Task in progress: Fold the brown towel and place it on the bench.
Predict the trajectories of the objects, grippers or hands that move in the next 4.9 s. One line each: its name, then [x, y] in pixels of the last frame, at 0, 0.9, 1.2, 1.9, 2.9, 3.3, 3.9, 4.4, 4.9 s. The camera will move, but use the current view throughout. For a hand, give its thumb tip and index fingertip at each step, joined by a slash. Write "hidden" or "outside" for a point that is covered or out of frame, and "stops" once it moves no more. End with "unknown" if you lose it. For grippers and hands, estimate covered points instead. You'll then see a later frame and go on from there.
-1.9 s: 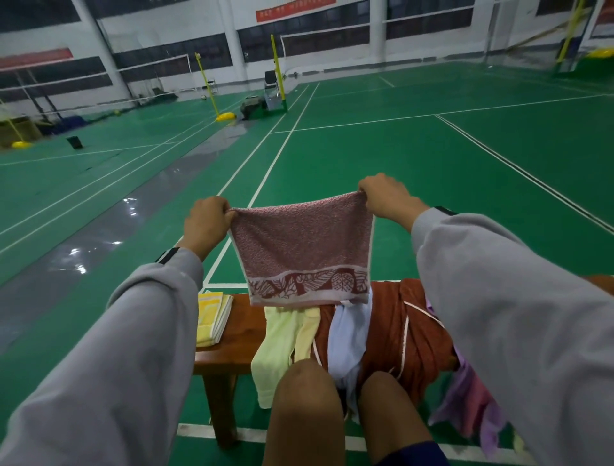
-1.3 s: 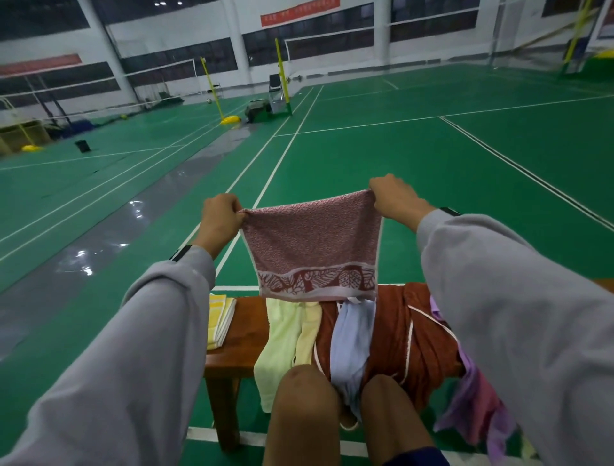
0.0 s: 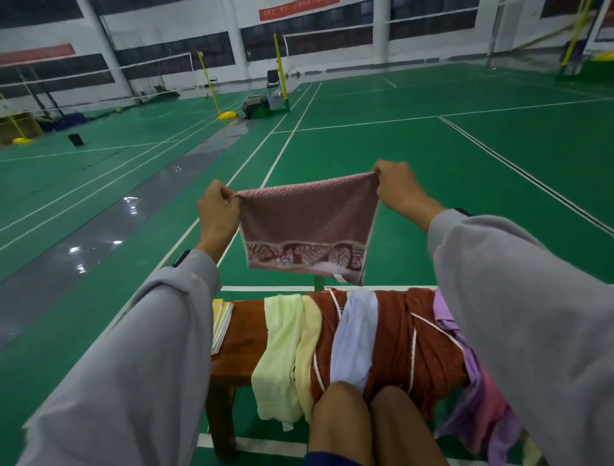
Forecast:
brown patterned towel: [307, 229] [321, 330] [315, 299] [311, 302] [346, 297] [350, 285] [355, 301] [346, 289] [274, 299]
left hand: [235, 199]/[233, 197] [254, 295]/[252, 298] [259, 276]/[257, 280] [276, 332]/[266, 333] [356, 298]/[349, 305] [367, 298]/[366, 302] [330, 309]/[313, 305] [331, 284]/[330, 292] [273, 298]/[268, 299]
right hand: [388, 178]/[377, 180] [388, 295]/[385, 298] [379, 269]/[378, 270] [300, 302]/[300, 304] [352, 292]/[352, 293] [368, 292]/[370, 290] [362, 308]/[368, 309] [353, 285]/[360, 290] [297, 295]/[296, 300]

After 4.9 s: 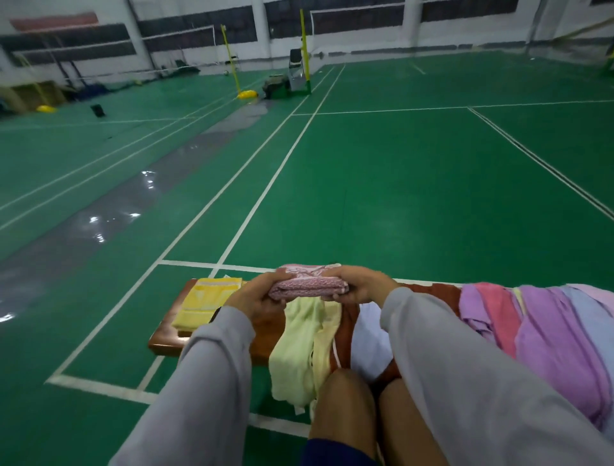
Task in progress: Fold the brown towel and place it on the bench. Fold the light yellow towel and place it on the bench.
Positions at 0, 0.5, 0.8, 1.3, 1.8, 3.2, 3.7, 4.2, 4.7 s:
brown patterned towel: [307, 282] [200, 266] [199, 288] [200, 291] [203, 286] [218, 316] stops
light yellow-green towel: [295, 348] [295, 348] [295, 348] [295, 348] [295, 348] [308, 295] [339, 282] [361, 270] [361, 275]
left hand: [298, 281]/[292, 282] [200, 276]/[198, 278] [185, 317]/[183, 311] [188, 316]/[182, 317] [215, 298]/[213, 283] [321, 245]/[319, 241] [334, 223]/[342, 227] [346, 224]/[348, 230] [327, 229]/[328, 229]
right hand: [321, 280]/[320, 285] [233, 277]/[237, 280] [224, 316]/[228, 310] [227, 315]/[236, 311] [217, 300]/[227, 280] [319, 273]/[318, 289] [345, 227]/[352, 239] [383, 198]/[375, 212] [391, 209]/[384, 220]

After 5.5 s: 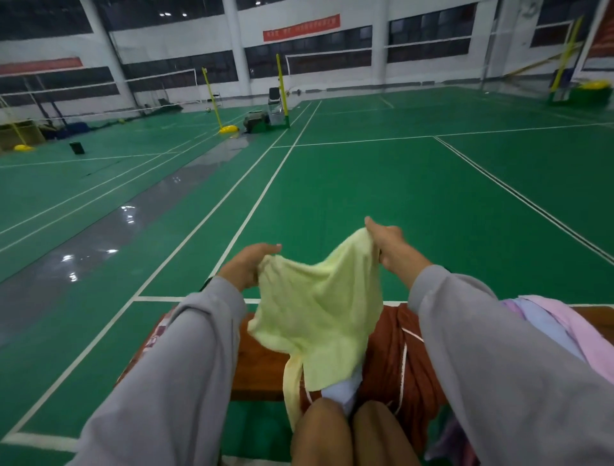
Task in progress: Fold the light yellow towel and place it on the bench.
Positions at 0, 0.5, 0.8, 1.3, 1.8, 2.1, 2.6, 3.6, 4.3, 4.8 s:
light yellow-green towel: [321, 306] [329, 263] [336, 250] [344, 267] [346, 260] [350, 267] [353, 274] [348, 265] [343, 266] [327, 240]
left hand: [281, 249]/[281, 260] [277, 225]/[271, 217] [270, 217]/[267, 211] [276, 226]/[280, 209] [279, 217]/[273, 216] [288, 215]/[287, 204] [275, 216]/[285, 218] [264, 221]/[269, 220] [262, 218]/[271, 219] [252, 206]/[259, 203]
right hand: [362, 219]/[365, 234] [369, 204]/[379, 208] [386, 197]/[396, 196] [395, 203]/[393, 192] [413, 206]/[405, 191] [409, 202]/[408, 197] [426, 238]/[426, 230] [428, 232]/[428, 228] [421, 228]/[417, 227] [408, 201]/[407, 199]

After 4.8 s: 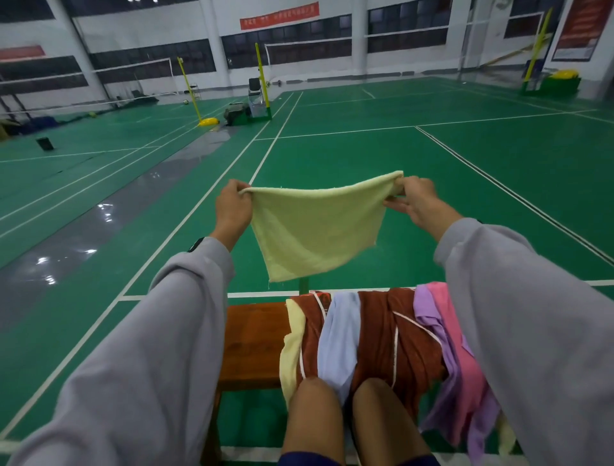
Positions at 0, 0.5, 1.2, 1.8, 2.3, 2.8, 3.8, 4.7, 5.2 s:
light yellow-green towel: [319, 229] [339, 331] [342, 336] [330, 335] [336, 330] [360, 327] [367, 328] [278, 315] [182, 297]
left hand: [243, 196]/[249, 193] [272, 297]/[270, 304] [270, 314]/[269, 324] [292, 333]/[278, 346] [301, 328]/[290, 328] [357, 312]/[359, 317] [356, 330]/[342, 331] [271, 314]/[274, 308] [165, 301]/[163, 292]
right hand: [397, 187]/[395, 185] [408, 273]/[411, 279] [398, 291]/[405, 303] [376, 308]/[377, 305] [306, 311]/[312, 323] [341, 299]/[344, 313] [373, 320]/[383, 321] [294, 306]/[293, 302] [203, 302]/[208, 298]

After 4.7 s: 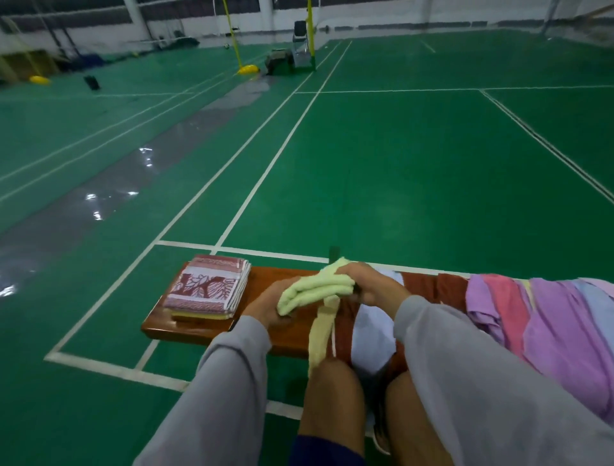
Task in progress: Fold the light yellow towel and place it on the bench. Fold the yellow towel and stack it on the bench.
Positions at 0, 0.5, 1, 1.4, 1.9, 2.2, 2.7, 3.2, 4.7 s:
light yellow-green towel: [317, 288] [203, 247] [184, 260] [191, 270] [198, 267] [199, 270] [198, 281] stops
yellow towel with orange and brown stripes: [321, 331] [321, 331] [321, 331] [321, 331] [321, 331] [321, 331] [321, 331] [336, 307] [357, 244]
left hand: [308, 286]/[311, 280] [198, 255]/[196, 245] [166, 281]/[167, 266] [174, 296]/[176, 280] [205, 271]/[207, 259] [206, 273]/[208, 260] [283, 291]/[283, 282] [337, 305]/[333, 310] [326, 215]/[350, 235]
right hand: [333, 280]/[332, 276] [236, 261]/[241, 258] [214, 285]/[222, 279] [221, 298]/[238, 288] [211, 276]/[222, 256] [211, 276]/[221, 257] [281, 302]/[282, 277] [348, 312]/[348, 291] [350, 183]/[353, 170]

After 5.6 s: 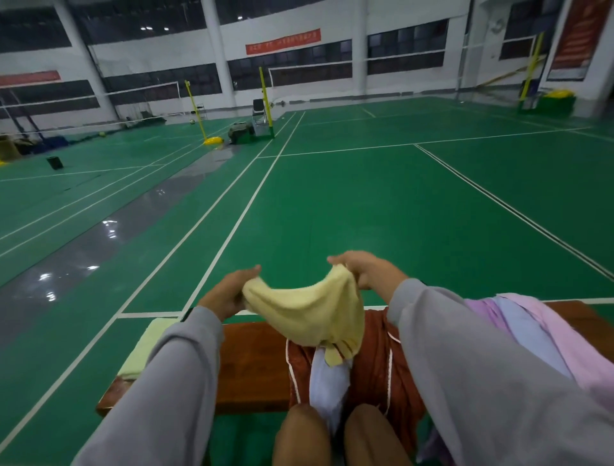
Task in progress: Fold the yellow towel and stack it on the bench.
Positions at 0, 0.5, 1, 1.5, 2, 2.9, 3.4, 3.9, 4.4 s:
yellow towel with orange and brown stripes: [315, 311] [316, 298] [314, 306] [313, 266] [320, 274] [308, 271] [311, 277] [313, 286] [314, 286]
left hand: [261, 270]/[260, 280] [265, 251]/[270, 258] [263, 247]/[260, 254] [244, 223]/[228, 227] [245, 234]/[245, 224] [234, 233]/[234, 243] [237, 239]/[239, 249] [237, 249]/[240, 261] [239, 250]/[240, 261]
right hand: [327, 258]/[331, 267] [349, 225]/[340, 239] [350, 240]/[352, 244] [368, 209]/[372, 203] [370, 212]/[380, 201] [382, 216]/[376, 219] [385, 222]/[380, 225] [387, 228]/[381, 232] [390, 231]/[383, 234]

